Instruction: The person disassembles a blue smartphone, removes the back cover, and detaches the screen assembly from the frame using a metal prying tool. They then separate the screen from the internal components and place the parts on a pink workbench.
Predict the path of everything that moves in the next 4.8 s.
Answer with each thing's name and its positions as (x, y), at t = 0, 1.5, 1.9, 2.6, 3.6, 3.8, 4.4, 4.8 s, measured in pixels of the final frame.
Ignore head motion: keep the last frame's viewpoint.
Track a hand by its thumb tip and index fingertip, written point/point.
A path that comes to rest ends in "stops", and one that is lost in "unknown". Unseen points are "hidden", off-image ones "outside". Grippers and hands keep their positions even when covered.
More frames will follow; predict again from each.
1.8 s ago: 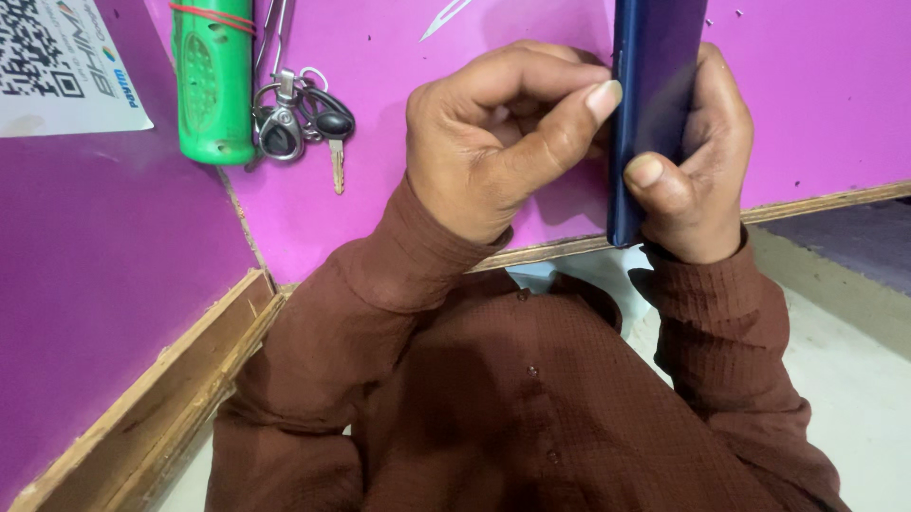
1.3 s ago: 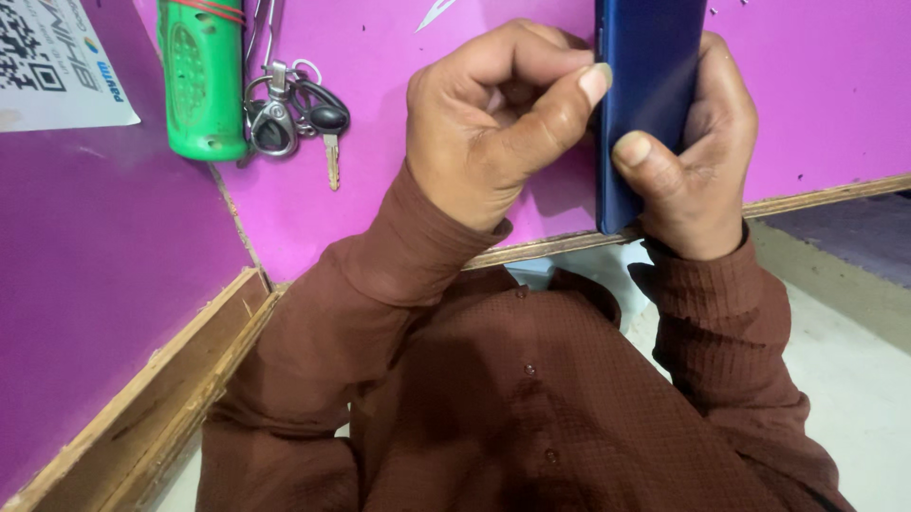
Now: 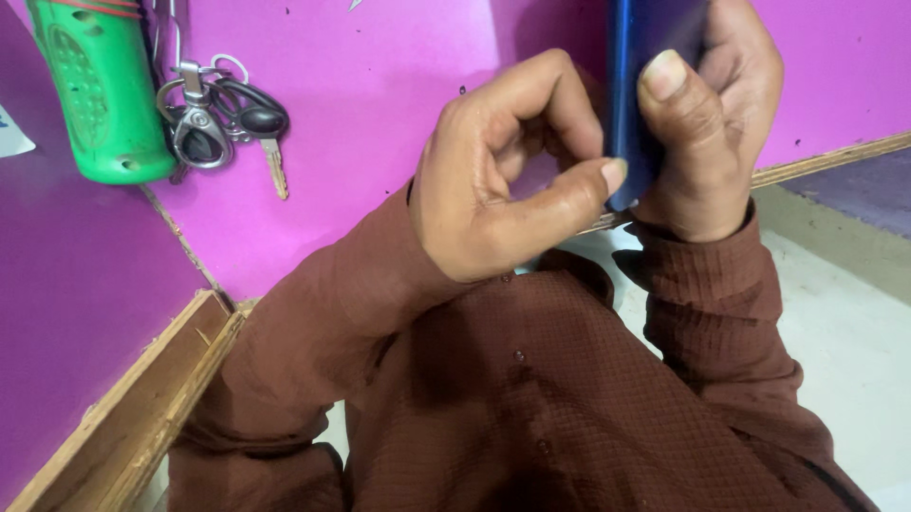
blue smartphone: (655, 57) outside (620, 86) (661, 42) (621, 46) (603, 58) (566, 70) (558, 120)
left hand: (596, 178)/(574, 171) (663, 144)/(713, 74) (619, 101)/(692, 14) (666, 81)/outside (515, 41)/outside (502, 91)/outside (316, 21)/outside outside
right hand: (666, 73)/(638, 21) outside (717, 172)/outside (592, 21)/(627, 8) outside outside (577, 37)/outside (565, 97)/outside

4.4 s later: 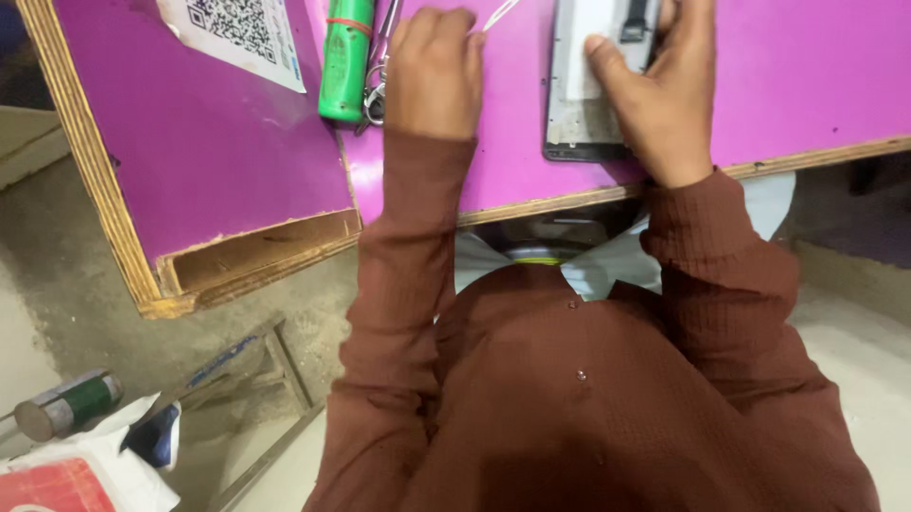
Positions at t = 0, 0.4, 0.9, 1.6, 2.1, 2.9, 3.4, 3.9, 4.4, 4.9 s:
blue smartphone: (598, 57) (592, 84) (591, 55) (599, 62) (581, 74) (591, 85) (584, 78) (591, 75) (588, 78) (582, 72)
curved metal tweezers: (386, 26) (386, 26) (408, 24) (451, 20) (444, 60) (471, 97) (470, 73) (453, 54) (474, 39) (478, 27)
left hand: (466, 34)/(460, 12) (511, 18)/(488, 25) outside/(395, 4) (476, 33)/(460, 21) (473, 61)/(460, 57) (487, 88)/(476, 56) (497, 66)/(473, 38) (476, 59)/(450, 37) (502, 39)/(481, 5) (507, 24)/outside
right hand: (602, 37)/outside (597, 72)/(625, 0) (579, 97)/(628, 9) (611, 134)/outside (595, 144)/outside (623, 156)/(631, 23) (603, 137)/(619, 39) (608, 137)/(626, 37) (599, 133)/(622, 48) (588, 126)/(610, 44)

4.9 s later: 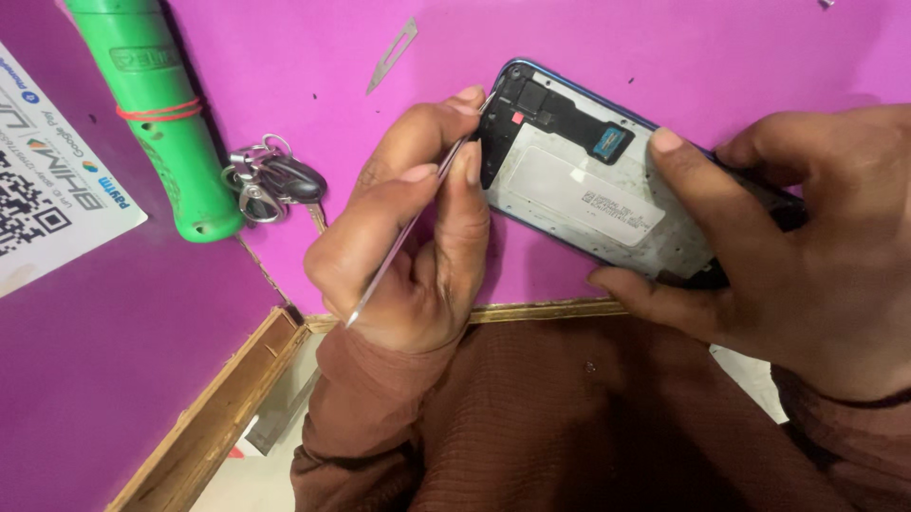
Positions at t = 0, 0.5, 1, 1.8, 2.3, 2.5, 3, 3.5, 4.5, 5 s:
blue smartphone: (615, 178) (595, 179) (589, 168) (598, 163) (599, 160) (601, 162) (620, 160) (619, 169) (608, 165) (612, 157)
curved metal tweezers: (416, 213) (424, 127) (473, 240) (417, 255) (389, 262) (387, 269) (300, 115) stops
left hand: (478, 170)/(424, 167) (448, 121)/(434, 96) (483, 167)/(475, 188) (448, 208)/(435, 248) (425, 183)/(401, 219) (417, 193)/(394, 226) (347, 149)/(336, 98) unknown
right hand: (618, 264)/(672, 147) (612, 260)/(650, 150) (592, 268)/(632, 138) (601, 243)/(630, 121) (601, 242)/(634, 119) (611, 248)/(639, 126) (630, 237)/(681, 140) (618, 248)/(677, 145) (613, 237)/(670, 145) (618, 236)/(685, 144)

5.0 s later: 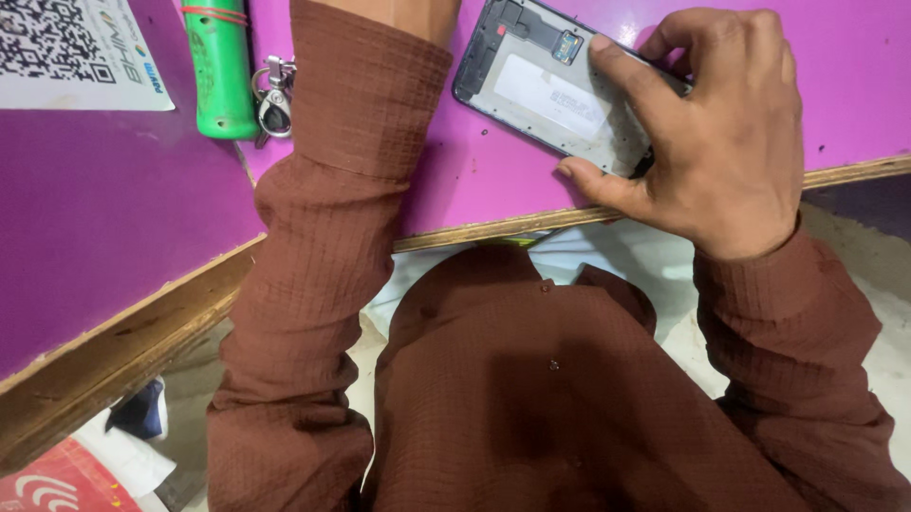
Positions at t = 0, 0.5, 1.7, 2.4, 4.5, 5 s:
blue smartphone: (567, 85) (571, 91) (585, 93) (580, 81) (566, 84) (596, 104)
left hand: (420, 17)/(420, 17) outside (476, 17)/outside outside unknown
right hand: (577, 164)/(620, 67) (573, 167)/(623, 65) (575, 172)/(618, 50) (571, 171)/(612, 46) (563, 168)/(642, 40) (640, 126)/(675, 54)

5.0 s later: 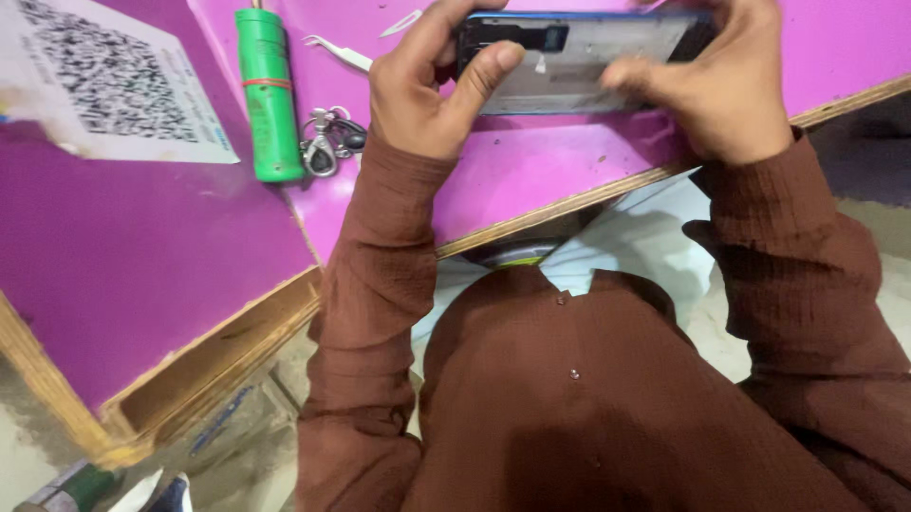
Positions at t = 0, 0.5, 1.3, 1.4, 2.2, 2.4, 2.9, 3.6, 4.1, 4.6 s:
blue smartphone: (584, 63) (594, 56) (560, 96) (579, 94) (550, 41) (547, 48) (554, 55) (562, 33) (561, 41) (564, 29)
left hand: (508, 47)/outside (482, 32)/(502, 22) (522, 21)/outside (526, 24)/outside outside outside outside outside (480, 3)/outside outside
right hand: (624, 70)/(639, 14) outside/(684, 25) outside/(605, 15) outside/(598, 1) (569, 59)/(568, 20) (564, 69)/(569, 33) (572, 63)/(569, 30) (583, 32)/(585, 11) (577, 48)/(589, 4) (586, 38)/(594, 8)

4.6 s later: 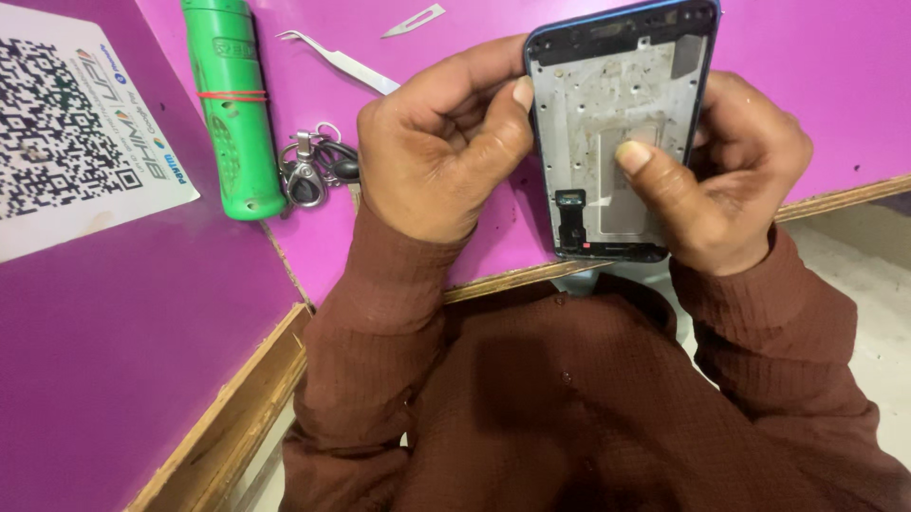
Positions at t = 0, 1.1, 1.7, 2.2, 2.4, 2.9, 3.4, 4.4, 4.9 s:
blue smartphone: (615, 135) (622, 144) (635, 124) (648, 120) (653, 118) (647, 124) (658, 130) (652, 133) (644, 133)
left hand: (523, 93)/(535, 57) (535, 119)/(548, 55) (556, 141)/(564, 69) (562, 145)/(570, 92) (564, 142)/(576, 93) (558, 139)/(566, 84) (571, 134)/(573, 97) (564, 126)/(568, 117) (565, 136)/(571, 118)
right hand: (636, 143)/(643, 104) (647, 141)/(650, 97) (667, 124)/(674, 76) (687, 110)/(681, 87) (687, 108)/(680, 97) (670, 139)/(677, 87) (691, 121)/(689, 85) (704, 126)/(694, 140) (702, 115)/(694, 151)

